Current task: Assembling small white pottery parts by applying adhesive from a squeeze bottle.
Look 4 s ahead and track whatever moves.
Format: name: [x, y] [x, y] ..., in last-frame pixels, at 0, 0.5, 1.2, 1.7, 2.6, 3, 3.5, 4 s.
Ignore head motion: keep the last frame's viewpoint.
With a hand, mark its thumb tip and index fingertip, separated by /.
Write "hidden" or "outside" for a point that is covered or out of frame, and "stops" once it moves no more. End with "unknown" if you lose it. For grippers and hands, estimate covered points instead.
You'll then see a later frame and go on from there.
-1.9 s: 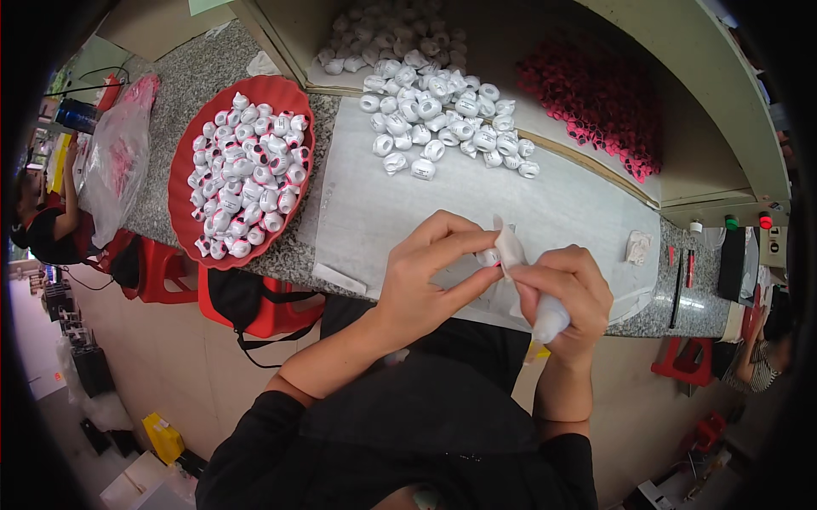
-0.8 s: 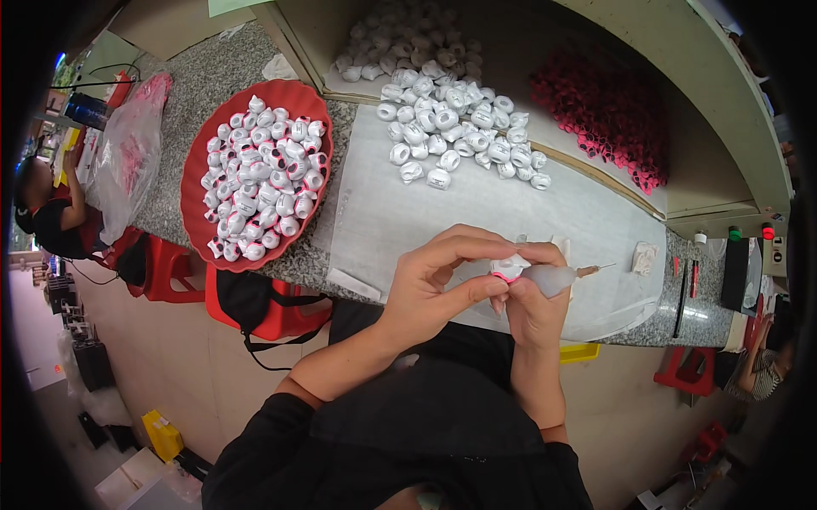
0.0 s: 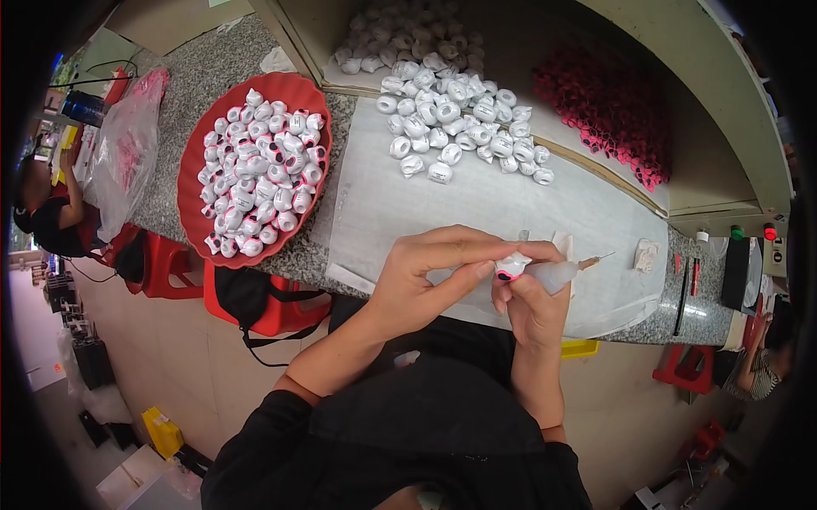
translucent glue squeeze bottle: [553, 274] [545, 283] [579, 277] [609, 285] [567, 341] [568, 342] [564, 345] [569, 340]
small white figurine part: [544, 176] [544, 176] [545, 174] [521, 191] [482, 251] stops
left hand: [487, 276]/[505, 251] [485, 283]/[495, 251] [514, 191]/[536, 174] [512, 224]/[536, 206] [480, 274]/[485, 230] [481, 272]/[484, 224] [482, 280]/[488, 234] [484, 277]/[490, 231]
right hand: [518, 282]/[515, 251] [501, 279]/[508, 253] [569, 283]/[585, 250] [608, 301]/[622, 259] [537, 372]/[594, 331] [540, 367]/[590, 335] [532, 369]/[585, 340] [515, 355]/[591, 338]

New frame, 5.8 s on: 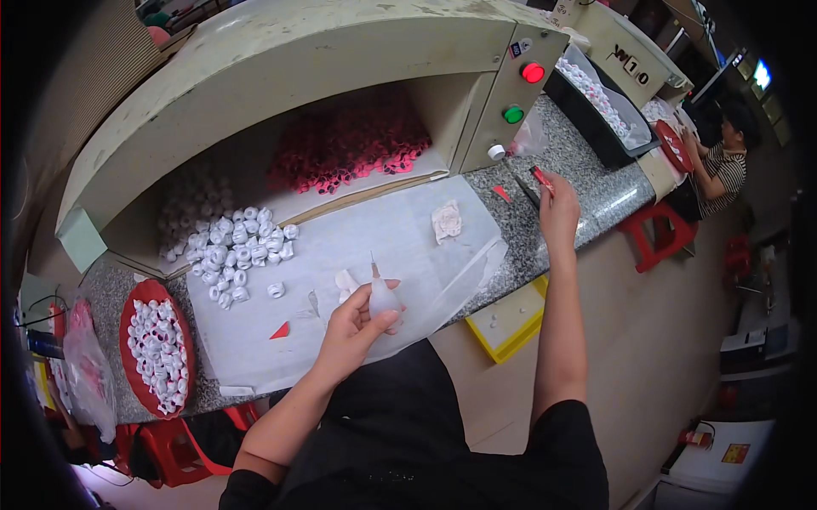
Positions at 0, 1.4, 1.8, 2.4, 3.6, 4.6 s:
translucent glue squeeze bottle: [383, 301] [433, 344] [432, 343] [434, 344] [472, 286] hidden
crumpled stained tissue wad: [447, 222] [447, 222] [447, 222] [447, 222] [447, 222] [414, 215]
red utility knife: [541, 178] hidden [465, 302] [466, 305] [556, 191] [556, 191]
left hand: [392, 315]/[394, 286] [441, 359]/[438, 331] [440, 359]/[437, 331] [441, 360]/[438, 332] [445, 270]/[438, 231] [417, 225]/[416, 230]

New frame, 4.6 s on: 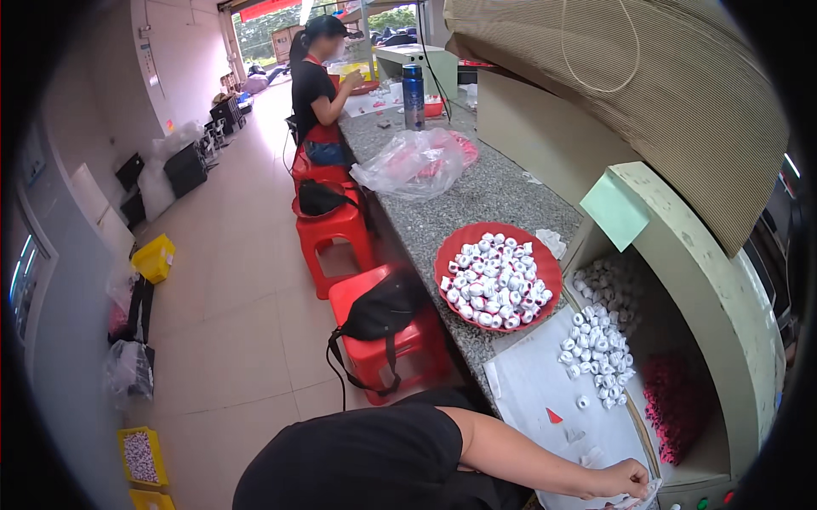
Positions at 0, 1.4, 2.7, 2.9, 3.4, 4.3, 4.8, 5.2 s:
small white figurine part: [582, 402] [582, 402] [583, 412] [582, 414] [581, 414] [581, 416] stops
crumpled stained tissue wad: [648, 490] [623, 487] stops
left hand: [642, 495]/[637, 495] [565, 401]/[575, 391] [575, 419]/[589, 405] [574, 421]/[588, 407] [573, 422]/[588, 408] [570, 427]/[588, 410] stops
right hand: outside [579, 468]/[595, 456] [566, 459]/[605, 470] [566, 459]/[601, 470] stops

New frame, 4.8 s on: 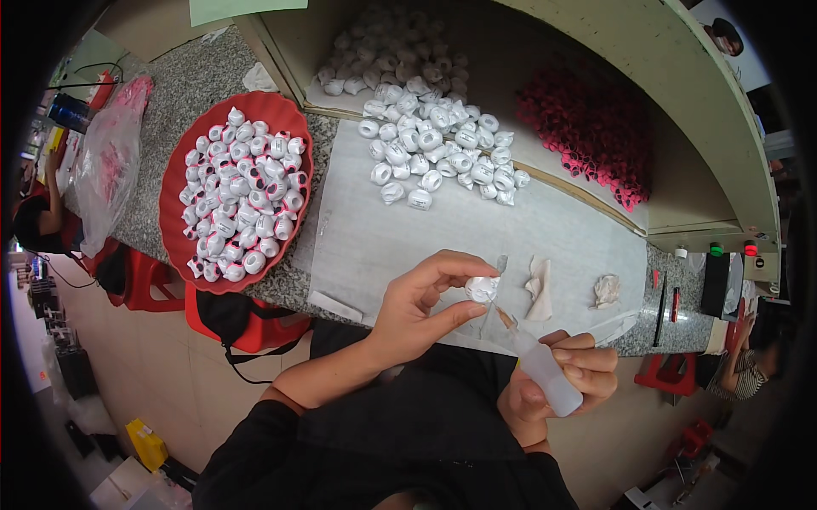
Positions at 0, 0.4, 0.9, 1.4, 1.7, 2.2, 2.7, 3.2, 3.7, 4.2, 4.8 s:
translucent glue squeeze bottle: [546, 374] [542, 371] [546, 369] [574, 317] [558, 145] [573, 152] [548, 296] [539, 289] [525, 305] stops
small white figurine part: [481, 289] [481, 291] [479, 286] [442, 247] [420, 234] [430, 241] [483, 270] [481, 273] [486, 295] [488, 298] [489, 291]
tiny pink glasses piece: hidden hidden hidden hidden hidden [540, 139] [491, 293] [483, 282] [482, 305] [479, 306] [483, 300]
left hand: [479, 312]/[489, 272] [479, 308]/[489, 278] [474, 308]/[486, 275] [444, 274]/[443, 233] [424, 258]/[413, 217] [438, 265]/[431, 227] [470, 289]/[481, 259] [473, 293]/[482, 264] [469, 311]/[479, 285] [474, 314]/[482, 293] [472, 306]/[487, 279]
right hand: [514, 399]/[570, 370] [512, 396]/[565, 369] [519, 394]/[564, 366] [556, 326]/[593, 308] [544, 153]/[554, 135] [546, 151]/[553, 149] [504, 295]/[512, 291] [496, 285]/[507, 283] [479, 315]/[489, 282] [483, 313]/[493, 290] [486, 306]/[491, 277]

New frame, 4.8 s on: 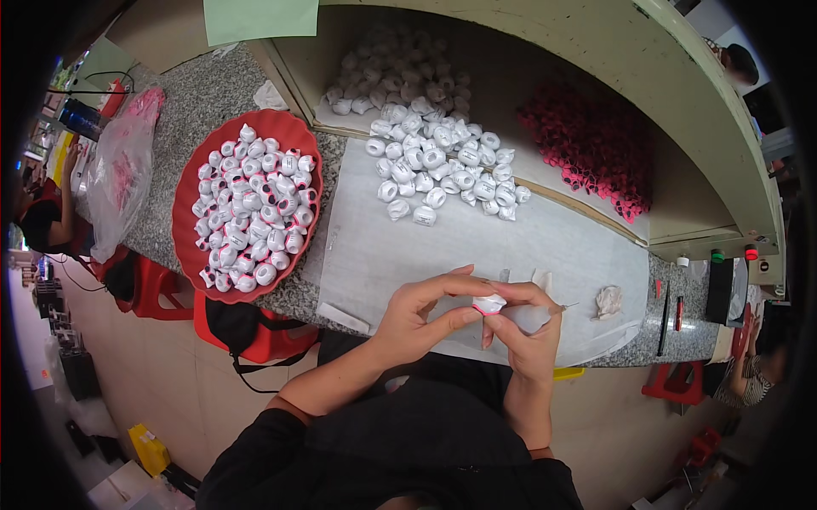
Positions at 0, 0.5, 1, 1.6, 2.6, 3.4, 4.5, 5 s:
translucent glue squeeze bottle: [531, 317] [518, 320] [523, 310] [522, 297] [541, 382] stops
small white figurine part: [425, 215] [425, 215] [419, 216] [460, 265] [465, 298] [468, 305] stops
tiny pink glasses piece: [484, 312] [468, 319] hidden hidden hidden hidden hidden hidden
left hand: [473, 318]/[487, 292] [459, 328]/[467, 306] [418, 237]/[417, 212] [456, 283]/[456, 263] [457, 318]/[462, 276] [459, 326]/[466, 286] stops
right hand: [487, 318]/[492, 290] [472, 328]/[479, 293] [517, 319]/[530, 278] [526, 310]/[527, 269] [502, 406]/[563, 377] [517, 416]/[563, 382] [499, 405]/[565, 387] [497, 404]/[563, 385]

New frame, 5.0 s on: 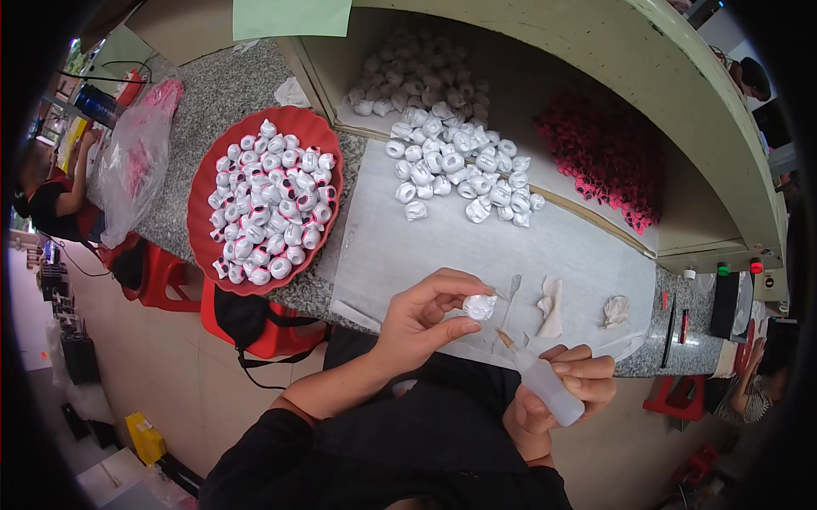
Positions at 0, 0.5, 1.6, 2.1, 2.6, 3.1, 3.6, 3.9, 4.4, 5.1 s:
translucent glue squeeze bottle: [549, 388] [544, 385] [596, 194] [567, 246] [558, 328] [549, 318] [527, 332] [533, 333] [529, 331] [506, 321]
small white figurine part: [480, 306] [483, 309] [447, 262] [486, 273] [483, 287] [494, 299] [493, 317] [496, 328] [491, 318] [429, 296]
tiny pink glasses piece: hidden hidden hidden [530, 247] [509, 313] [494, 314] [493, 329] [494, 338] [489, 328] [428, 309]
left hand: [475, 331]/[479, 293] [477, 332]/[483, 298] [440, 283]/[436, 244] [481, 296]/[480, 254] [477, 306]/[478, 272] [478, 316]/[490, 292] [482, 333]/[491, 305] [482, 339]/[492, 322] [476, 334]/[488, 311] [428, 321]/[426, 304]
right hand: [507, 404]/[572, 387] [500, 400]/[565, 383] [575, 209]/[585, 192] [544, 246]/[545, 240] [517, 318]/[527, 308] [505, 319]/[515, 311] [488, 338]/[507, 308] [483, 349]/[504, 318] [486, 338]/[495, 306] [471, 328]/[478, 293]

